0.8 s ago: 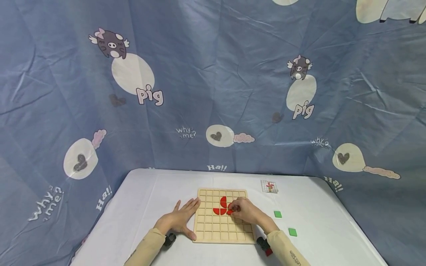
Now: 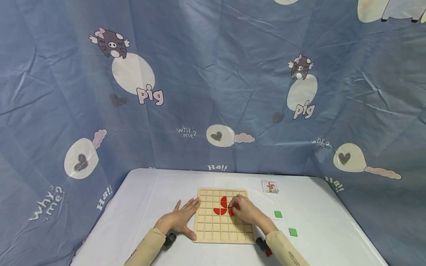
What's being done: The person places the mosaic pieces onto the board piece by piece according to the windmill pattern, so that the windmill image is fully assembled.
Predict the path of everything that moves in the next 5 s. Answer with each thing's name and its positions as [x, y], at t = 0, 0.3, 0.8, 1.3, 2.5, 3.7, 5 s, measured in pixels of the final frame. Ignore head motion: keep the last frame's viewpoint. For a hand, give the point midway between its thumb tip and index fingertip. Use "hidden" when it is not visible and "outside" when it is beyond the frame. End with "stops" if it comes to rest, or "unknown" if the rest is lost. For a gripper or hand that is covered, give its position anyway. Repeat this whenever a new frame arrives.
red mosaic piece: [269, 252] [269, 252] [269, 252] [269, 252] [269, 252] [268, 249] [262, 222]
right hand: [226, 209] [226, 212] [226, 212] [225, 212] [231, 208] [260, 250] [255, 223]

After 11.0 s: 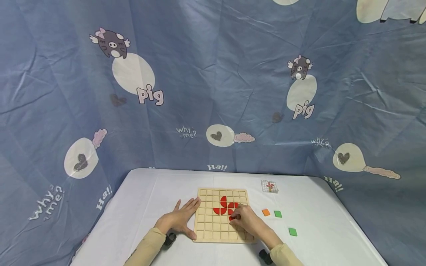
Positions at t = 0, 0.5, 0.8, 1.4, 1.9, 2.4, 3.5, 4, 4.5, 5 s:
green square tile: [278, 214] [278, 214] [278, 214] [278, 214] [278, 214] [278, 213] [278, 214] [276, 213] [258, 209] [237, 211]
right hand: [226, 220] [228, 218] [228, 218] [229, 216] [249, 215] [272, 216] [275, 216] [272, 215] [255, 211] [234, 213]

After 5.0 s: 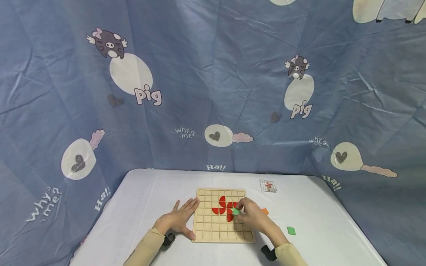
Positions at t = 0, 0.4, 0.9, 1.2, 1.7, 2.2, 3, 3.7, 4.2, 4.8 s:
green square tile: [236, 211] [224, 217] stops
orange square tile: [266, 211] [266, 211] [266, 211] [266, 211] [266, 211] [266, 211] [265, 211] [265, 211] [265, 212] [245, 213]
right hand: [233, 213] [221, 218] [220, 219] [219, 219] [219, 218] [227, 211] [260, 207] [261, 212] [260, 213] [240, 214]

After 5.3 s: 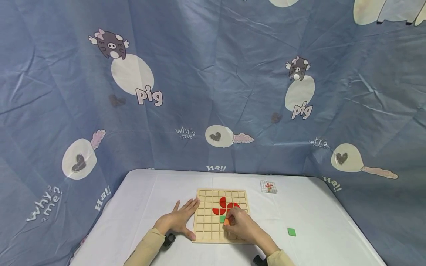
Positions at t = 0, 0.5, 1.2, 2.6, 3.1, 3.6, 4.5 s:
right hand: [221, 223] [216, 226] [217, 227] [218, 227] [238, 225] [274, 225] [287, 233]

